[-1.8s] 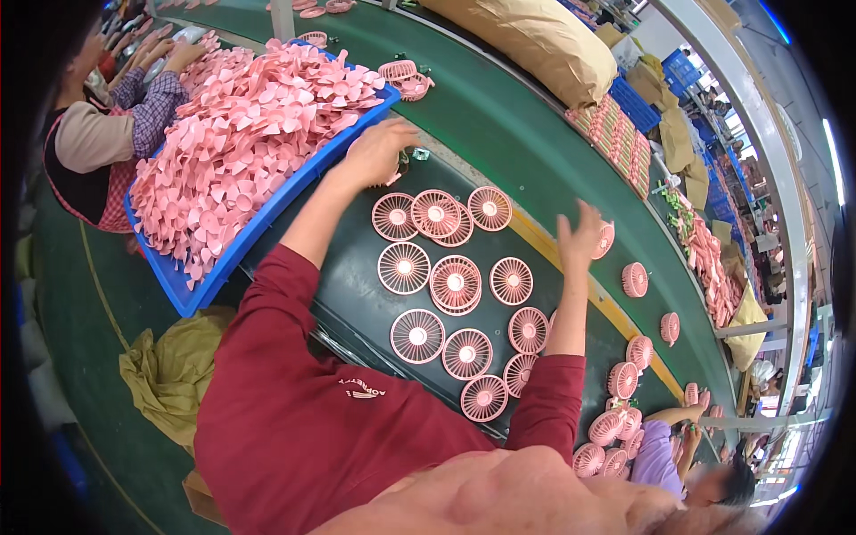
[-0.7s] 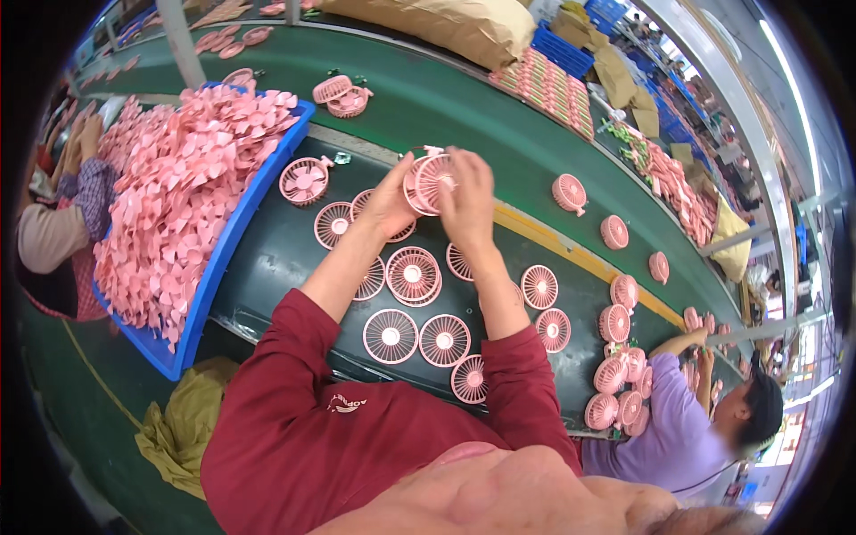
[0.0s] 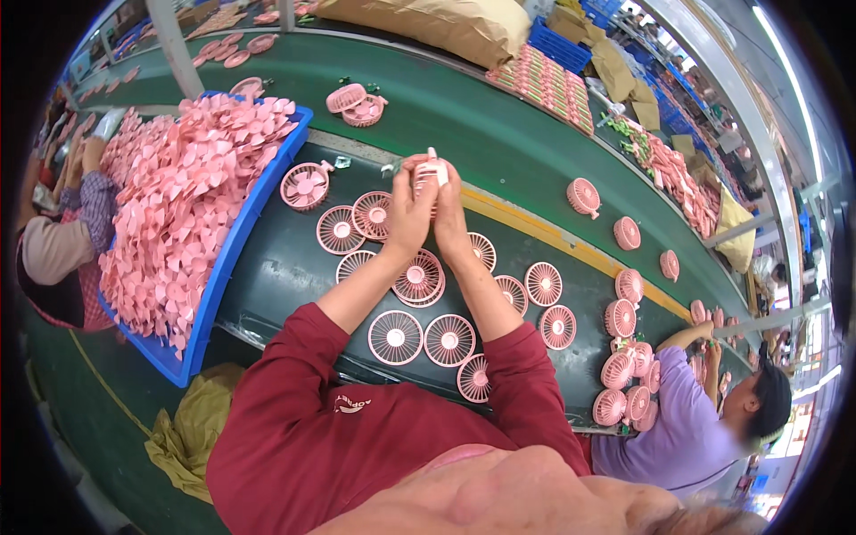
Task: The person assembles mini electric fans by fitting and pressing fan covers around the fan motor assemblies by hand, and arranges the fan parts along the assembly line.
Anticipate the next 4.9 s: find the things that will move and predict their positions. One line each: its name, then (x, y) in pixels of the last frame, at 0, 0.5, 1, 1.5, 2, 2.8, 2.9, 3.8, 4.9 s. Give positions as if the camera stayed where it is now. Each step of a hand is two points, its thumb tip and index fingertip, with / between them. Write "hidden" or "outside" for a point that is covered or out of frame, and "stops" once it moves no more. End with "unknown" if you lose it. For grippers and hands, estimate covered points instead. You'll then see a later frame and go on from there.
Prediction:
pink fan motor housing: (425, 179) (454, 177) (583, 178) stops
pink fan motor housing: (345, 98) (345, 98) (356, 106) (347, 107) (403, 142) (409, 153) (409, 154) (448, 177) (587, 201)
pink fan motor housing: (364, 111) (364, 111) (364, 111) (364, 111) (364, 111) (364, 111) (364, 111) (364, 111) (483, 164)
pink round fan cover: (439, 178) (449, 185) (584, 176) stops
pink round fan cover: (377, 215) (377, 215) (377, 215) (377, 215) (386, 211) (465, 208) (465, 207) (461, 177) (589, 199)
pink round fan cover: (390, 222) (390, 222) (390, 222) (390, 222) (404, 220) (471, 197) (471, 197) (471, 197) (461, 205)
left hand: (424, 178)/(423, 162) (421, 170)/(420, 153) (379, 112)/(367, 90) (359, 105)/(339, 95) (372, 125)/(406, 121) (374, 133)/(410, 127) (377, 134)/(410, 128) (433, 176)/(433, 162) (472, 147)/(464, 149)
right hand: (438, 181)/(431, 161) (438, 161)/(418, 158) (469, 190)/(486, 167) (384, 247)/(386, 194) (393, 246)/(397, 207) (470, 217)/(473, 206) (472, 214)/(475, 202) (441, 195)/(452, 165) (442, 232)/(447, 194)

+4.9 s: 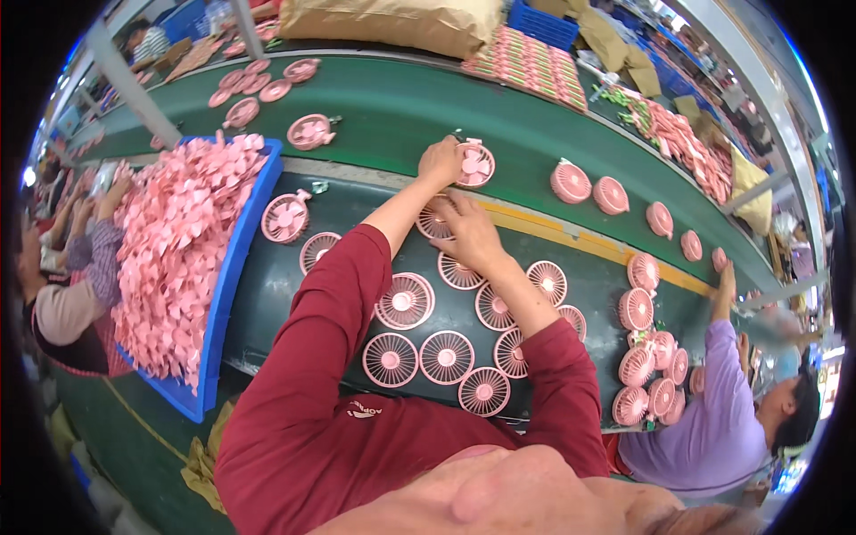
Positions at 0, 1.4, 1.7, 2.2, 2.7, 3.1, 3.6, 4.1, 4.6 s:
pink fan motor housing: (472, 163) (357, 213) (368, 195) (494, 191) stops
pink fan motor housing: (310, 131) (310, 131) (310, 131) (351, 137) (382, 143) (397, 213) (359, 208) (354, 220) (346, 203)
pink round fan cover: (436, 219) (368, 207) (376, 190) (495, 188) stops
pink round fan cover: (460, 267) (460, 267) (460, 267) (460, 267) (462, 224) (413, 207) (395, 191) (389, 208) (377, 191)
left hand: (459, 146)/(452, 149) (418, 191)/(416, 173) (425, 184)/(420, 167) (381, 138)/(385, 114) (374, 133)/(368, 131) (410, 164)/(440, 168) (411, 181)/(412, 169) (404, 179)/(414, 169) (417, 187)/(404, 167)
right hand: (434, 242)/(434, 202) (439, 193)/(430, 174) (442, 173)/(431, 163) (474, 253)/(478, 207) (459, 243)/(467, 194) (417, 220)/(424, 167) (428, 183)/(423, 165) (409, 215)/(425, 165) (437, 182)/(416, 173)

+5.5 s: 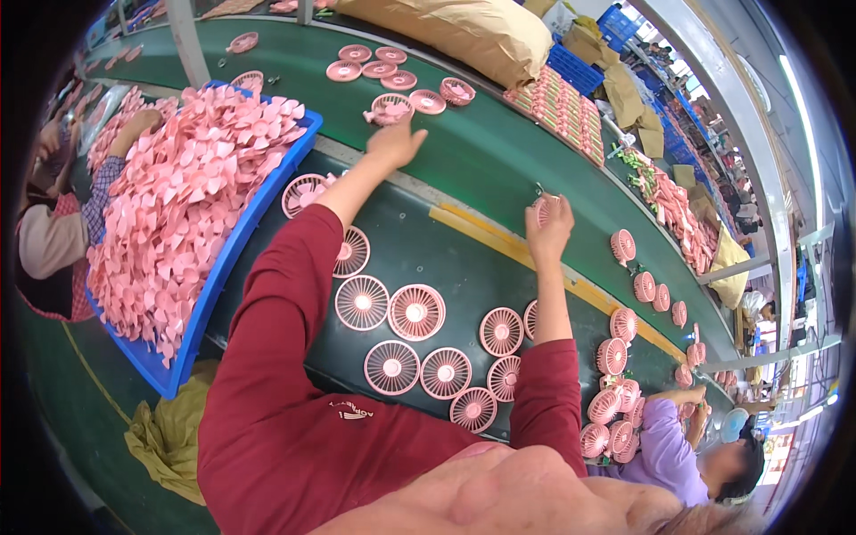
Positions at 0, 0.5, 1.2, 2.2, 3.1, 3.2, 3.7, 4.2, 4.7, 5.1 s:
pink fan motor housing: (544, 211) (577, 218) stops
pink fan motor housing: (391, 110) (409, 141) (425, 153) (394, 153) (541, 165) stops
pink fan motor housing: (457, 91) (457, 91) (457, 91) (457, 91) (517, 125) (516, 129) (436, 148) (414, 166) (423, 172) (432, 175)
pink round fan cover: (548, 210) (580, 215) stops
pink round fan cover: (427, 102) (446, 102) (458, 138) (398, 150) (542, 162) stops
pink round fan cover: (399, 80) (399, 80) (399, 80) (399, 80) (399, 80) (399, 80) (399, 80) (483, 121) (463, 146) (437, 171)
left hand: (419, 134)/(401, 118) (383, 134)/(384, 129) (417, 135)/(420, 133) (407, 145)/(412, 143) (428, 187)/(425, 178) (425, 186)/(421, 177) (406, 153)/(418, 157) (393, 144)/(405, 142) (389, 142)/(414, 145) (396, 142)/(421, 144)
right hand: (524, 207)/(544, 190) (432, 135)/(441, 113) (467, 140)/(475, 139) (425, 164)/(423, 140) (501, 144)/(516, 129) (497, 142)/(511, 135) (446, 162)/(449, 161) (466, 132)/(484, 114) (466, 137)/(461, 137) (409, 181)/(415, 142)

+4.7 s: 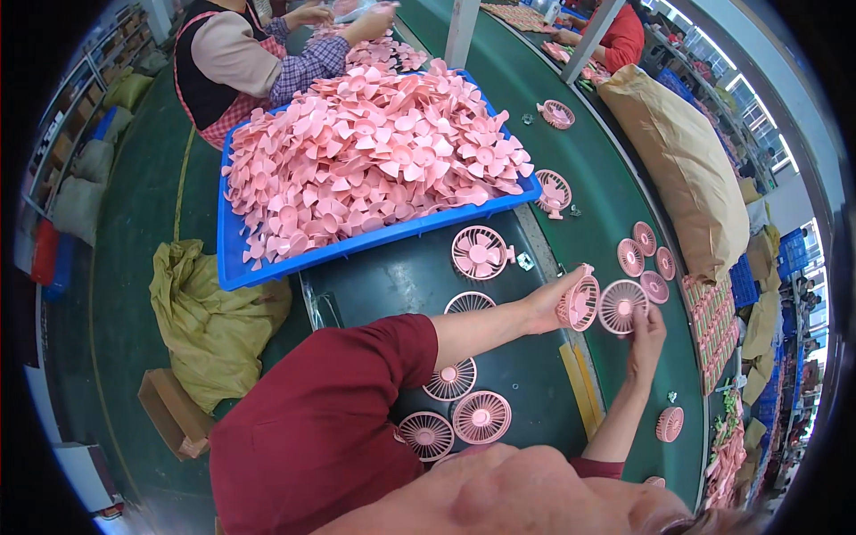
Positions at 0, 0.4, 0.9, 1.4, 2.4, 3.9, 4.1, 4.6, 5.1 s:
pink fan motor housing: (578, 301) (580, 306) (611, 315) (674, 510) stops
pink fan motor housing: (551, 191) (551, 191) (551, 191) (551, 191) (551, 191) (595, 355) (588, 393) (576, 384) (585, 366)
pink round fan cover: (623, 306) (588, 309) (618, 317) (676, 510) stops
pink round fan cover: (654, 286) (654, 286) (654, 286) (654, 286) (588, 405) (528, 436) stops
pink round fan cover: (630, 257) (630, 257) (630, 257) (630, 257) (599, 359) (537, 399) stops
pink round fan cover: (665, 262) (665, 262) (665, 262) (665, 262) (665, 262) (618, 400) (603, 388) (582, 384) (590, 373)
left hand: (579, 264)/(594, 282) (585, 270)/(601, 287) (585, 278)/(592, 288) (575, 353)/(580, 345) (571, 337)/(578, 327) (582, 295)/(588, 295) (584, 309)/(597, 325) (580, 308)/(594, 319) (592, 325)/(591, 302)
right hand: (635, 306)/(631, 303) (570, 313)/(599, 283) (585, 309)/(604, 285) (665, 384)/(686, 382) (607, 380)/(611, 370) (607, 362)/(620, 338) (594, 356)/(620, 341) (553, 351)/(603, 333) (601, 340)/(593, 319)

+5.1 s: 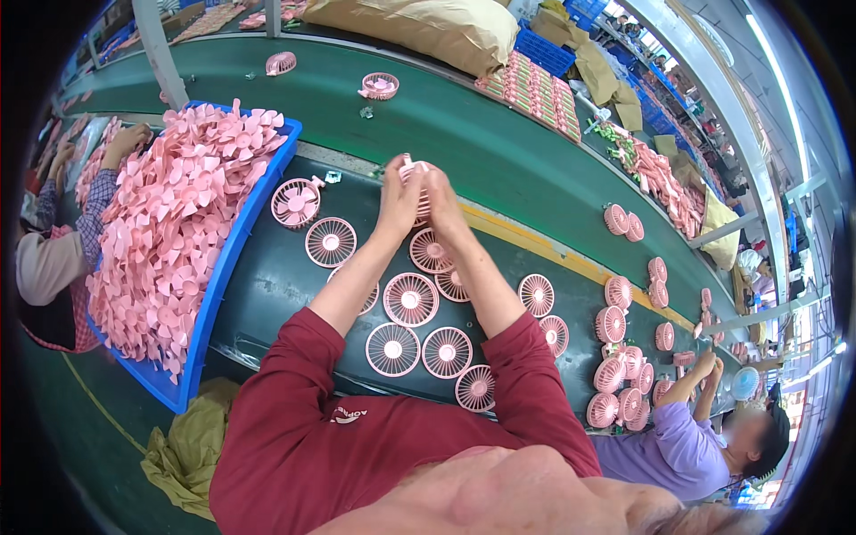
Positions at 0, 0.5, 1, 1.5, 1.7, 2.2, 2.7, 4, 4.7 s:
pink fan motor housing: (415, 190) (536, 181) stops
pink fan motor housing: (380, 87) (380, 87) (380, 87) (399, 90) (407, 113) (401, 177) (423, 172) (416, 160) (594, 216)
pink round fan cover: (438, 94) (438, 94) (386, 142) (420, 150) (433, 142) (417, 177) (419, 178) (416, 164) (596, 215)
pink round fan cover: (425, 191) (538, 179) stops
left hand: (415, 170)/(403, 158) (394, 121)/(393, 122) (390, 118)/(385, 109) (369, 98)/(371, 92) (367, 112)/(376, 108) (393, 152)/(395, 148) (384, 151)/(395, 149) (380, 145)/(381, 140) (412, 168)/(406, 153)
right hand: (432, 172)/(417, 167) (434, 209)/(441, 179) (382, 170)/(382, 141) (417, 152)/(424, 153) (441, 140)/(437, 136) (418, 172)/(426, 147) (400, 189)/(417, 147) (401, 161)/(405, 139) (455, 222)/(468, 192)

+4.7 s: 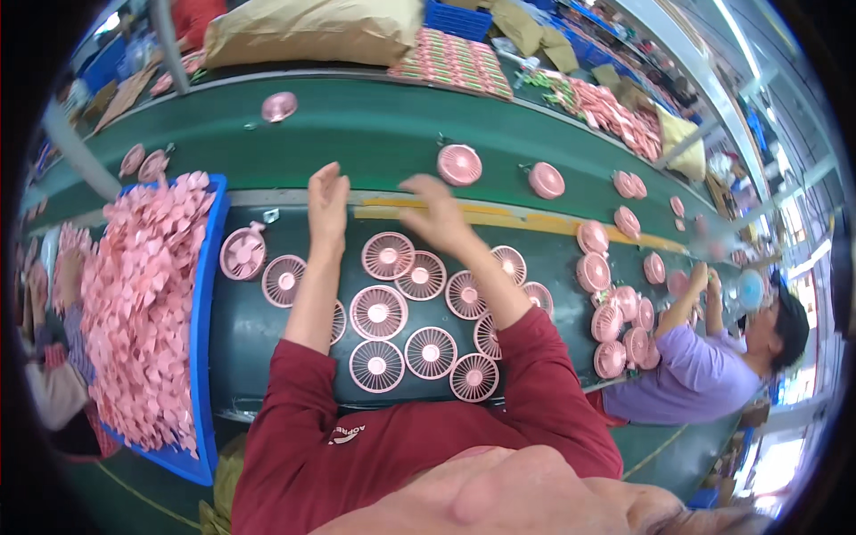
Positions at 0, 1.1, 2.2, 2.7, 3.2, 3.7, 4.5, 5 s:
pink fan motor housing: (278, 107) (278, 107) (347, 157) (376, 234) (368, 236) (371, 210) (348, 209) (415, 175)
pink round fan cover: (388, 255) (375, 252) (408, 215) (411, 219) (392, 221) (386, 204) (359, 209) (426, 170)
left hand: (339, 180)/(329, 167) (330, 155)/(332, 147) (331, 135)/(329, 141) (365, 189)/(378, 187) (368, 199)/(375, 193) (346, 190)/(363, 178) (328, 204)/(326, 187) (355, 193)/(332, 178)
right hand: (399, 219)/(403, 185) (374, 280)/(367, 245) (417, 209)/(402, 211) (406, 213)/(413, 181) (383, 242)/(388, 188) (370, 225)/(386, 171) (348, 229)/(353, 177) (406, 170)/(415, 152)

